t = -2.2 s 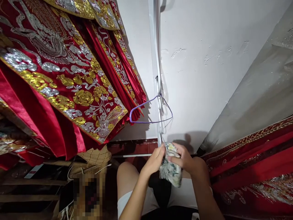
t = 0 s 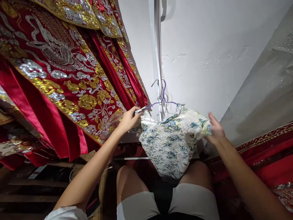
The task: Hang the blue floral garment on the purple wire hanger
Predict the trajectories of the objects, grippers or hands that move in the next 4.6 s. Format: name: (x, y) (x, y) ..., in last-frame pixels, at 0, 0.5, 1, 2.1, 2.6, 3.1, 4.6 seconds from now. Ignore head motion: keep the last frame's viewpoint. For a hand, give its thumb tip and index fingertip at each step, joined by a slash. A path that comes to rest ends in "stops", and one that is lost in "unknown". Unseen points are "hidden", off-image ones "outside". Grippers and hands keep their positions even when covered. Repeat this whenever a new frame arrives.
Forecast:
blue floral garment: (170, 139) (175, 138) (161, 181) (161, 141) (148, 140) (151, 140) (157, 134)
purple wire hanger: (163, 107) (173, 99) (143, 144) (161, 108) (157, 106) stops
left hand: (141, 112)/(142, 111) (159, 105)/(157, 95) (147, 129)/(142, 139) (140, 149)/(138, 153) (141, 160)/(141, 160) unknown
right hand: (201, 115)/(191, 123) (216, 117)/(207, 120) (169, 152)/(165, 143) (175, 114)/(180, 102) (164, 146)/(166, 146) (163, 148)/(165, 155) (170, 118)/(170, 123)

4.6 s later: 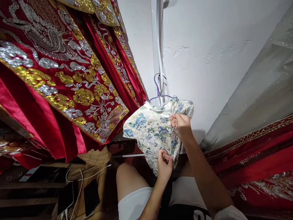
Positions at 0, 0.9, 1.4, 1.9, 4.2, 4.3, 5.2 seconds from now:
blue floral garment: (158, 131) (163, 127) (166, 136) (173, 161) (170, 132) (169, 131) (148, 147)
purple wire hanger: (160, 99) (160, 99) (160, 99) (160, 99) (157, 100) (159, 99) (157, 121)
left hand: (174, 156)/(168, 156) (135, 110)/(137, 111) (140, 138)/(141, 140) (182, 154)/(184, 152) (138, 107)/(138, 107) (138, 105)/(139, 107) (158, 115)/(163, 121)
right hand: (172, 115)/(172, 120) (171, 128)/(173, 136) (165, 151)/(167, 159) (179, 138)/(169, 145) unknown

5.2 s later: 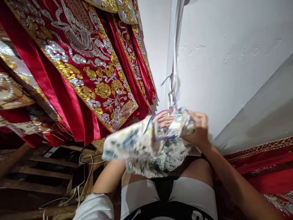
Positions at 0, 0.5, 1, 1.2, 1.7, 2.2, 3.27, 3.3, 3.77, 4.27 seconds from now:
blue floral garment: (153, 144) (168, 132) (163, 125) (163, 126) (176, 125) (172, 126) (174, 129) (175, 129) (179, 128) (189, 144)
purple wire hanger: (165, 119) (165, 104) stops
left hand: (166, 113)/(170, 121) (153, 138)/(154, 136) (152, 142)/(151, 140) (152, 149)/(146, 145) (166, 152)/(168, 152) (163, 125)/(165, 117) (142, 104)/(143, 106) (141, 105)/(143, 107) (146, 128)/(148, 129) (179, 145)/(181, 149)

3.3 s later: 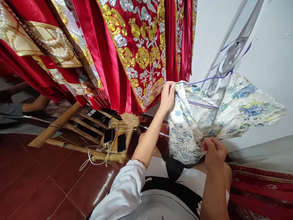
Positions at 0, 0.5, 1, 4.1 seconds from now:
blue floral garment: (212, 121) (213, 121) (226, 142) (220, 155)
purple wire hanger: (215, 87) (215, 87) (215, 87) (232, 117)
left hand: (175, 84)/(176, 87) (170, 111)/(172, 113) (213, 140)/(215, 145) (212, 112)/(207, 114)
right hand: (205, 138)/(205, 146) (199, 139)/(200, 148) (221, 131)/(203, 134) (271, 165)/(249, 150)

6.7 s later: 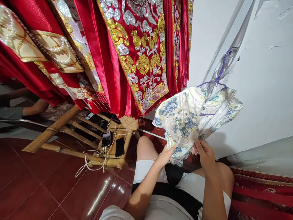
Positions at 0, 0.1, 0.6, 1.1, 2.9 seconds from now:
blue floral garment: (192, 121) (190, 122) (208, 121) (203, 121) (195, 145)
left hand: (177, 143)/(179, 141) (170, 140)/(167, 137) (192, 143)/(193, 142) (190, 144)/(190, 145) (206, 144)/(205, 147)
right hand: (195, 140)/(194, 149) (196, 141)/(195, 149) (190, 142)/(191, 151) (210, 112)/(211, 119) (203, 135)/(197, 140)

